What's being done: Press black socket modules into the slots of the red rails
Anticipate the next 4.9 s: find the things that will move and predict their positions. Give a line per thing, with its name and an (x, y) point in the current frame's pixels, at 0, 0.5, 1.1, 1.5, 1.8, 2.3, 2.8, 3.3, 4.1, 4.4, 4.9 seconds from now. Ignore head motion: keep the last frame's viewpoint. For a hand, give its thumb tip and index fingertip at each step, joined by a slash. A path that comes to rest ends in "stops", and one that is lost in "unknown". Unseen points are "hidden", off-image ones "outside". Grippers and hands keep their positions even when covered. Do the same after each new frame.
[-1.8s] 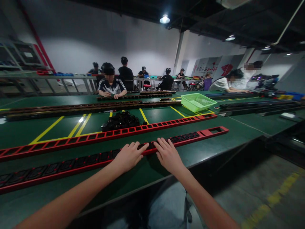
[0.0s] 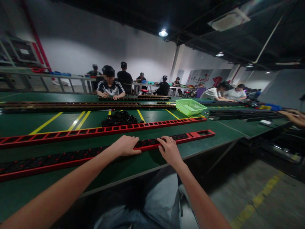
right hand: (161, 145)/(157, 140) (161, 145)/(157, 140) (161, 145)/(157, 140) (161, 145)/(157, 140) (161, 145)/(157, 140) (162, 145)/(157, 140) (163, 145)/(157, 140) (163, 144)/(160, 139) (166, 143)/(165, 139) stops

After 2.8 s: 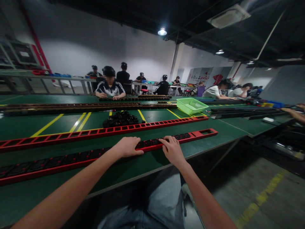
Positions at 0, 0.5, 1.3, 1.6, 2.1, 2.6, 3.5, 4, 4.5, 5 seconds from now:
right hand: (164, 145)/(159, 140) (165, 144)/(162, 139) (168, 143)/(167, 138) (168, 143)/(165, 138) (168, 143)/(165, 139) (168, 143)/(165, 139) (168, 143)/(165, 139) (169, 142)/(170, 137) stops

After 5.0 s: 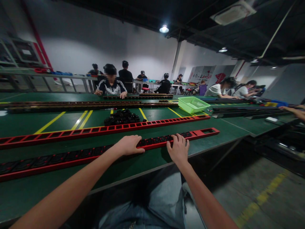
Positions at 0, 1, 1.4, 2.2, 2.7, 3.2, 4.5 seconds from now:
long red slotted rail: (144, 144) (145, 144) (145, 144) (145, 144) (144, 144) (116, 149) (116, 149)
long red slotted rail: (122, 128) (122, 128) (122, 128) (122, 128) (122, 128) (118, 127) (111, 139)
left hand: (145, 150)/(140, 143) (144, 151)/(139, 144) (145, 150)/(140, 144) (144, 150)/(140, 144) (145, 150)/(140, 144) (85, 135)/(84, 125) (47, 150)/(49, 146)
right hand: (170, 141)/(172, 136) (178, 141)/(177, 135) (178, 141)/(177, 136) (179, 141)/(181, 135) (179, 142)/(181, 135) (153, 128)/(151, 119) (153, 136)/(153, 133)

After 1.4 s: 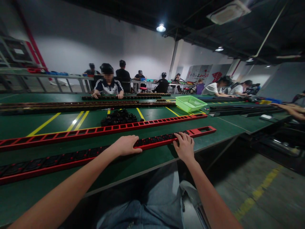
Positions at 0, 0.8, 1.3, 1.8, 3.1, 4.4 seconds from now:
long red slotted rail: (142, 144) (142, 144) (141, 144) (113, 150) (113, 150) (119, 127)
long red slotted rail: (120, 128) (120, 128) (120, 128) (115, 128) (108, 139) (116, 138)
left hand: (142, 150)/(137, 144) (142, 150)/(137, 144) (142, 150)/(137, 144) (81, 136)/(80, 126) (41, 153)/(44, 149) (83, 132)/(71, 131)
right hand: (175, 140)/(175, 135) (176, 140)/(179, 134) (177, 141)/(178, 134) (150, 128)/(148, 119) (150, 136)/(150, 133) (154, 124)/(153, 121)

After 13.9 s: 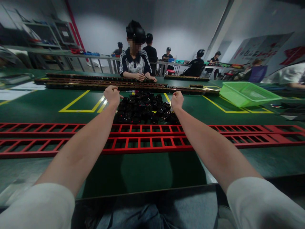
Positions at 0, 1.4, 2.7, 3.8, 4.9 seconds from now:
left hand: (116, 90)/(118, 88) (120, 89)/(118, 88) (136, 110)/(132, 115) (147, 123)/(148, 117) (141, 121)/(144, 122)

